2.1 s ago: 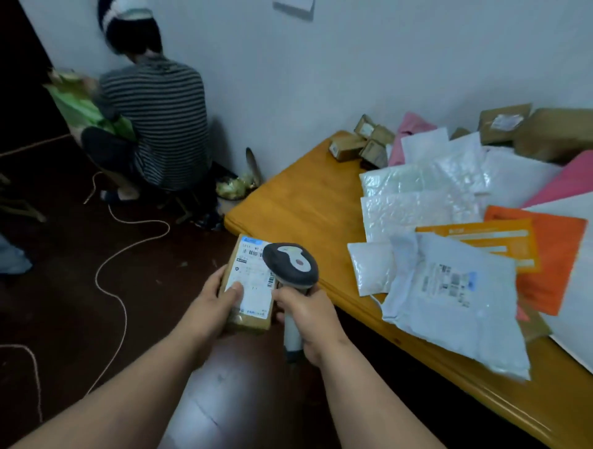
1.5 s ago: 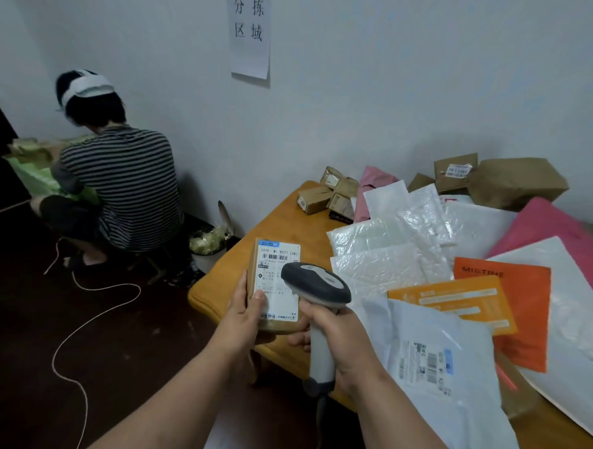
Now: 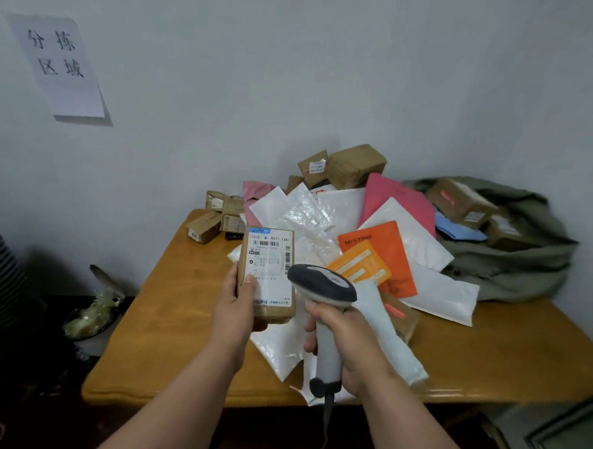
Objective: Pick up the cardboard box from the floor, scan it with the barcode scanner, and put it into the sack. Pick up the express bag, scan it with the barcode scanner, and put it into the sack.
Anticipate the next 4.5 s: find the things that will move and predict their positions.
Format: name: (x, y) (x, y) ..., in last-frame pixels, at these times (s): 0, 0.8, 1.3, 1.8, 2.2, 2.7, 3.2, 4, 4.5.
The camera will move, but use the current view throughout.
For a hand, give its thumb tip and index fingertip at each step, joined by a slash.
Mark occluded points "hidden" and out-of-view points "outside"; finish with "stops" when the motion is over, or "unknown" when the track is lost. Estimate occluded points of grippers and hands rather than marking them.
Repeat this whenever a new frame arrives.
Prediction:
gray and black barcode scanner: (326, 305) (585, 305) (567, 253) (529, 236) (511, 235) (438, 293) (413, 314) (437, 260) (436, 253)
flat cardboard box with blue-marked label: (268, 274) (480, 271) (511, 242) (512, 247) stops
pale gray plastic express bag: (378, 333) (378, 333) (378, 333) (378, 333) (378, 333) (378, 333) (368, 334) (391, 256) (383, 243)
left hand: (250, 277)/(244, 260) (494, 270)/(473, 258) (519, 234)/(503, 233) (502, 221)/(495, 210) (486, 220)/(475, 212) (377, 267)/(366, 255) (343, 334)/(328, 342) (377, 274)/(345, 271) (384, 242)/(352, 242)
right hand: (302, 305)/(303, 317) (560, 292)/(551, 291) (549, 246)/(547, 249) (522, 227)/(511, 233) (504, 229)/(493, 231) (427, 298)/(418, 292) (397, 319)/(395, 315) (422, 261)/(413, 256) (418, 253)/(409, 250)

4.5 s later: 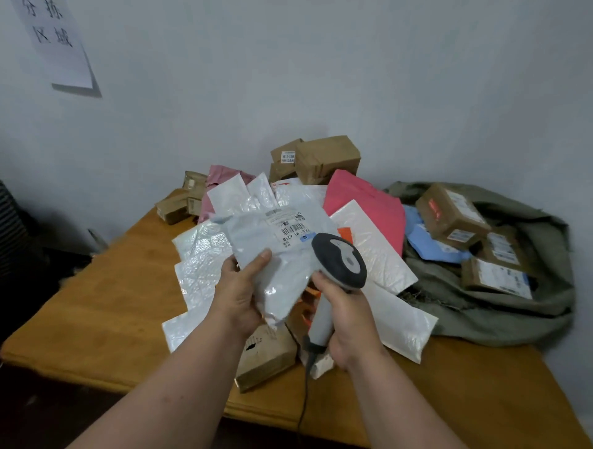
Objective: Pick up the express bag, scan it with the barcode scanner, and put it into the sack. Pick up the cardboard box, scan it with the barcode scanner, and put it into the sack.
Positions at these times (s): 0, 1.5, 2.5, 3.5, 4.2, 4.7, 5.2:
gray and black barcode scanner: (335, 277) (356, 272) (584, 259) (538, 244) (410, 264) (350, 265) (330, 255)
pale gray plastic express bag: (278, 255) (300, 244) (518, 230) (507, 221) stops
left hand: (274, 255)/(255, 248) (290, 268)/(284, 247) (533, 226)/(509, 218) (488, 236)/(488, 213) (341, 241)/(331, 228) (286, 306)/(254, 255) (280, 306)/(265, 245)
right hand: (308, 274)/(310, 268) (333, 275)/(334, 285) (565, 245)/(562, 249) (524, 237)/(520, 240) (394, 263)/(392, 264) (334, 266)/(334, 270) (314, 250)/(314, 256)

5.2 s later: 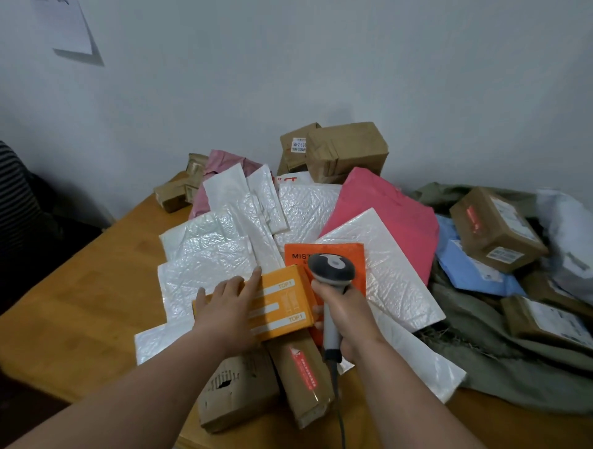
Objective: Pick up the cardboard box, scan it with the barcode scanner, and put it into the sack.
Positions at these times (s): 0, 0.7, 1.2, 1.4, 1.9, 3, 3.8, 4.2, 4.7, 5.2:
gray and black barcode scanner: (331, 285) (328, 284) (375, 279) (395, 281) (398, 300) (335, 286) (355, 284) (440, 290) (519, 281) (550, 243)
orange printed cardboard box: (264, 304) (267, 305) (292, 270) (305, 268) (308, 281) (275, 233) (288, 220) (337, 216) (445, 217) (469, 225)
left hand: (265, 337)/(253, 261) (200, 269)/(204, 286) (216, 248)/(226, 255) (232, 265)/(245, 257) (227, 245)/(236, 252) (244, 254)/(223, 243) (272, 256)/(244, 238) (348, 258)/(306, 233) (472, 243)/(405, 219) (492, 229)/(453, 226)
right hand: (311, 278)/(311, 283) (306, 278)/(307, 278) (349, 265)/(357, 261) (369, 268)/(371, 265) (381, 283)/(379, 280) (308, 284)/(304, 289) (324, 280)/(323, 295) (412, 284)/(409, 289) (491, 267)/(498, 260) (524, 237)/(528, 232)

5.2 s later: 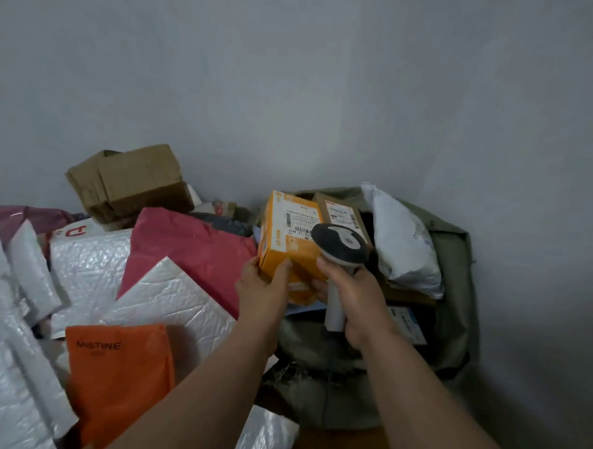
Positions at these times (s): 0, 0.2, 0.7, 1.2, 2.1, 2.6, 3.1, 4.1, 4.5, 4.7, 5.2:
gray and black barcode scanner: (340, 259) (352, 258) (345, 243) (331, 254) (347, 238) (321, 242) (297, 237) (366, 318) (410, 277) (451, 243) (484, 262)
pale gray plastic express bag: (404, 243) (404, 243) (404, 243) (404, 243) (404, 243) (404, 243) (404, 243) (404, 243) (404, 243) (404, 243) (376, 229)
orange printed cardboard box: (292, 243) (307, 240) (311, 240) (317, 234) (322, 226) (316, 209) (292, 212) stops
green woven sack: (375, 310) (375, 310) (370, 308) (369, 307) (369, 293) (357, 269) (345, 243) (333, 253) (337, 258) (338, 241) (342, 245)
left hand: (286, 255)/(263, 253) (294, 255)/(291, 260) (279, 293)/(276, 296) (277, 280)/(275, 294) (281, 216)/(284, 223) (276, 174)/(278, 196) (271, 156)/(268, 137) (294, 293)/(296, 296) (295, 297)/(302, 300) (312, 283)/(322, 272) (370, 272)/(373, 252)
right hand: (315, 259)/(322, 250) (327, 258)/(335, 248) (320, 245)/(330, 236) (309, 259)/(323, 247) (330, 237)/(339, 233) (304, 244)/(315, 236) (282, 242)/(288, 229) (351, 324)/(360, 317) (392, 278)/(402, 269) (416, 248)/(439, 227) (451, 262)/(477, 236)

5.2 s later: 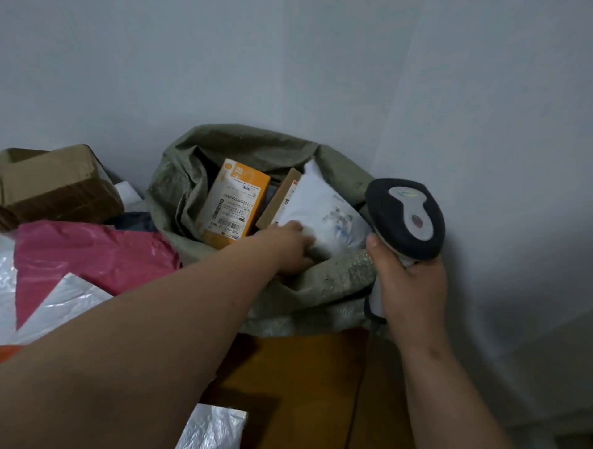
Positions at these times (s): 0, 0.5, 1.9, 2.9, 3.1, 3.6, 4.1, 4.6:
gray and black barcode scanner: (401, 236) (343, 249) outside outside outside outside outside outside
pale gray plastic express bag: (322, 213) (314, 231) (327, 236) stops
green woven sack: (278, 231) (289, 246) (299, 251) stops
left hand: (311, 257)/(316, 236) (297, 294)/(262, 308) outside outside outside outside outside outside
right hand: (371, 239)/(397, 212) (315, 249)/(332, 249) outside outside outside outside outside outside

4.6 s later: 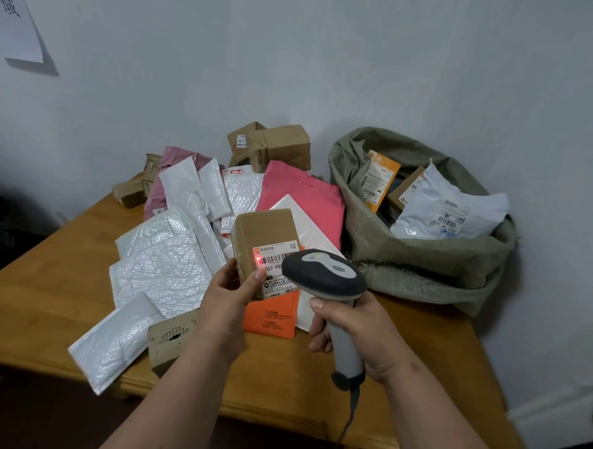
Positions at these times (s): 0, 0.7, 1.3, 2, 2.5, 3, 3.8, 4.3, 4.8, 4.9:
gray and black barcode scanner: (331, 295) (393, 267) (424, 263) (276, 303) (235, 332) (274, 307) (298, 318) (302, 328) (329, 322) (339, 317)
small cardboard box with red sticker: (267, 253) (322, 224) (391, 239) stops
small cardboard box with 060 label: (172, 342) (172, 342) (182, 340) (192, 339) (203, 337) (218, 296) (228, 262) (226, 257) (246, 255) (254, 253)
left hand: (263, 271)/(245, 253) (331, 229)/(297, 221) (361, 217)/(358, 215) (195, 321)/(167, 297) (188, 358)/(179, 305) (187, 294)/(209, 310) (193, 278)/(232, 273) (192, 276)/(230, 270) (217, 271)/(255, 269) (227, 268)/(260, 267)
right hand: (310, 304)/(307, 297) (370, 265)/(370, 273) (403, 258)/(402, 262) (254, 304)/(258, 311) (215, 333)/(219, 335) (252, 303)/(253, 311) (274, 317)/(271, 328) (278, 326)/(276, 341) (307, 321)/(302, 333) (318, 316)/(311, 327)

